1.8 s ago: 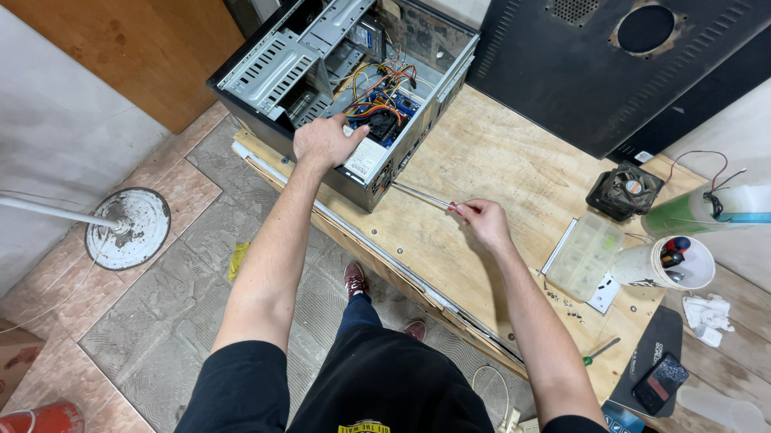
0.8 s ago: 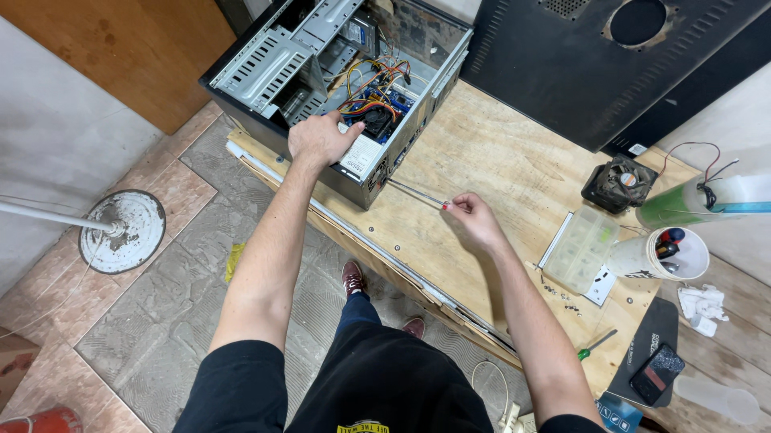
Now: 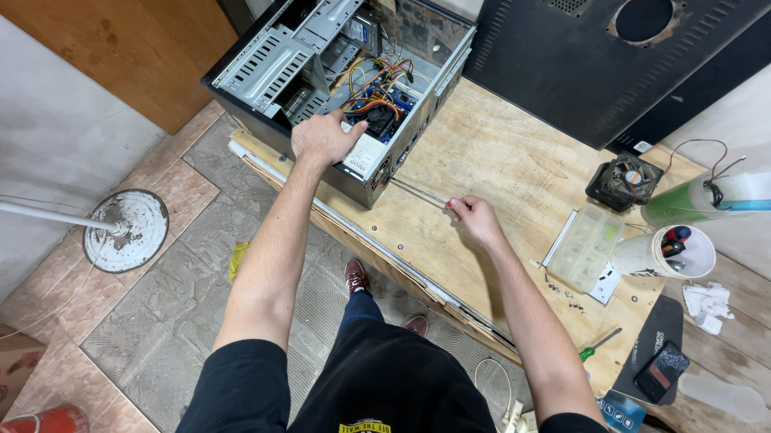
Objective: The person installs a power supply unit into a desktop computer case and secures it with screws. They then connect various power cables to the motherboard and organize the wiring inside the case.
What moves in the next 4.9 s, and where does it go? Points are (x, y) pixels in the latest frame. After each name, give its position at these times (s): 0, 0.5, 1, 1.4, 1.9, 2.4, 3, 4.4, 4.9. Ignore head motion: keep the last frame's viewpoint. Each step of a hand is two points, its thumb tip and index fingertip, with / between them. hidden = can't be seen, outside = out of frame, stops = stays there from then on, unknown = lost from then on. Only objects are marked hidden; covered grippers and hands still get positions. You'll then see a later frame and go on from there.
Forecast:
red-handled screwdriver: (436, 198) (434, 198) (435, 195) (435, 197) (434, 199) (433, 200) (432, 202) (458, 211) (464, 224)
right hand: (449, 204)/(448, 214) (443, 220)/(449, 207) (449, 203)/(451, 200) (444, 211)/(447, 205) (436, 212)/(441, 206) (437, 207)/(442, 210) (431, 229)/(441, 217) (471, 220)/(468, 231) (469, 245)/(478, 239)

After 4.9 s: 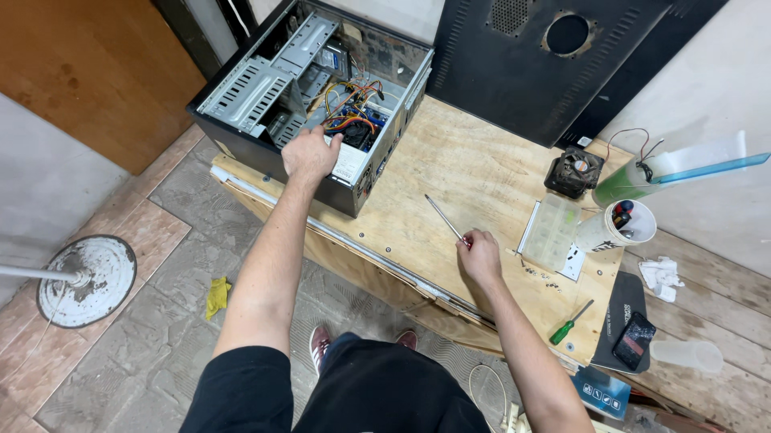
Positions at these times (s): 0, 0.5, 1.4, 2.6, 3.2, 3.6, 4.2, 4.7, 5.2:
bundle of multicolored power cables: (349, 111) (349, 111) (349, 111) (362, 116) (363, 114) (366, 116) (365, 113) (350, 113) (360, 128)
left hand: (341, 135)/(324, 135) (343, 157)/(336, 136) (337, 161)/(333, 139) (383, 135)/(388, 131) (387, 151)/(387, 146) (385, 158)/(389, 150) (383, 164)/(388, 152) (377, 131)/(382, 130) (362, 111)/(361, 107)
right hand: (458, 243)/(465, 237) (356, 170)/(365, 154) (365, 168)/(361, 150) (379, 136)/(384, 120) (381, 132)/(383, 117) (383, 131)/(385, 117) (382, 130)/(386, 119) stops

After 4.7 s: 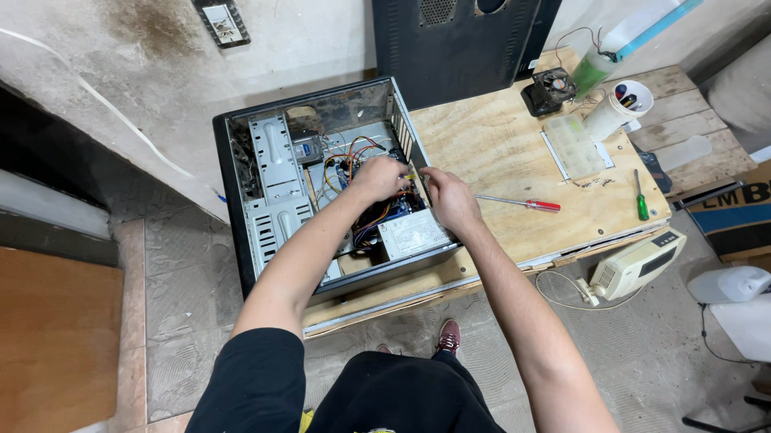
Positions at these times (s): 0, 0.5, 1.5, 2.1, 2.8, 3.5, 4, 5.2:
bundle of multicolored power cables: (364, 186) (367, 192) (362, 188) (335, 194) (338, 182) (343, 181) (343, 188) (320, 186)
left hand: (408, 184)/(405, 179) (362, 177)/(354, 173) (335, 152)/(341, 152) (315, 154)/(311, 143) (305, 148)/(317, 145) (345, 172)/(347, 176) (346, 181)/(349, 173) (301, 145)/(291, 122)
right hand: (431, 183)/(421, 171) (436, 182)/(425, 172) (408, 164)/(401, 159) (345, 188)/(341, 189) (359, 175)/(360, 159) (327, 105)/(330, 95) (327, 160)/(327, 152) (310, 145)/(309, 143)

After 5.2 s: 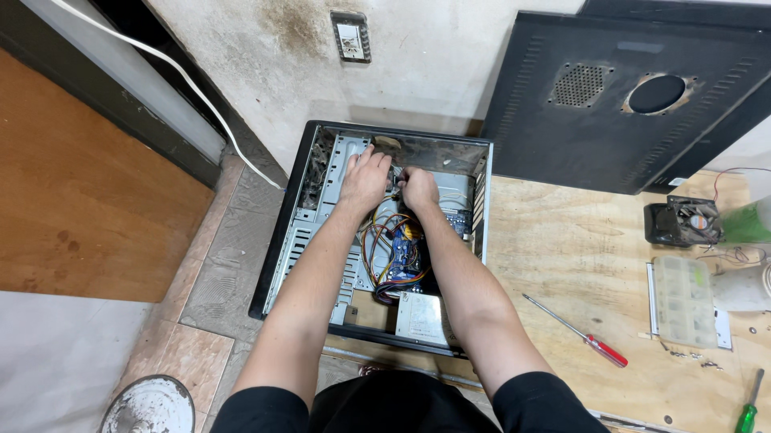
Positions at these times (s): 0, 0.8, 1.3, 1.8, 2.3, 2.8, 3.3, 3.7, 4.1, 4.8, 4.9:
bundle of multicolored power cables: (388, 229) (385, 227) (385, 227) (390, 230) (403, 241) (407, 241) (417, 236) (416, 241) (407, 252) (384, 270) (380, 272)
left hand: (389, 182)/(389, 158) (390, 179)/(386, 169) (390, 178)/(386, 168) (393, 178)/(394, 163) (405, 207)/(407, 196) (408, 228)/(408, 212) (408, 229)/(411, 225) (403, 230)/(411, 230) (410, 228)/(404, 225) (376, 284)/(378, 275) (368, 286)/(369, 282)
right hand: (399, 182)/(400, 179) (398, 181)/(395, 179) (396, 181)/(394, 178) (404, 187)/(404, 180) (422, 230)/(430, 220) (425, 217)/(424, 203) (436, 201)/(442, 188) (427, 230)/(431, 219) (424, 225)/(430, 217) (378, 294)/(388, 278) (374, 293)/(378, 280)

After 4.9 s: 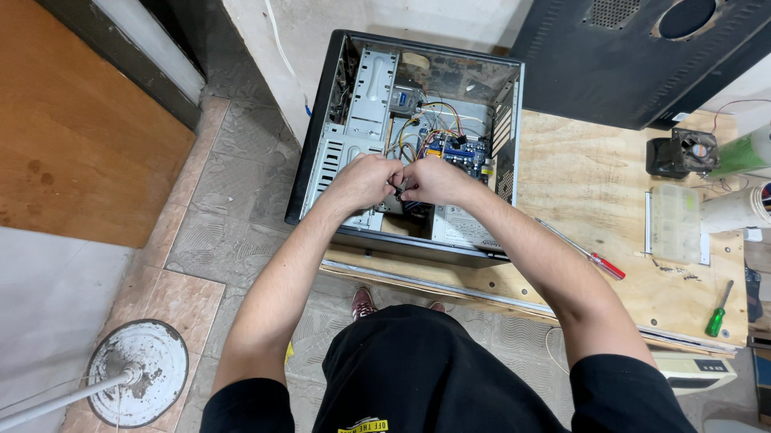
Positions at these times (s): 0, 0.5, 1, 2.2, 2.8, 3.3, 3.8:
bundle of multicolored power cables: (406, 178) (416, 178) (415, 172) (416, 172) (416, 172) (417, 172) (417, 161)
left hand: (394, 192)/(395, 187) (401, 165)/(403, 163) (409, 165)/(407, 164) (408, 158)/(407, 156) (409, 156)/(407, 154) stops
right hand: (399, 199)/(402, 188) (401, 224)/(406, 226) (398, 232)/(395, 228) (383, 234)/(388, 237) (387, 236)/(390, 237) (383, 234)/(380, 226) (390, 217)/(385, 217)

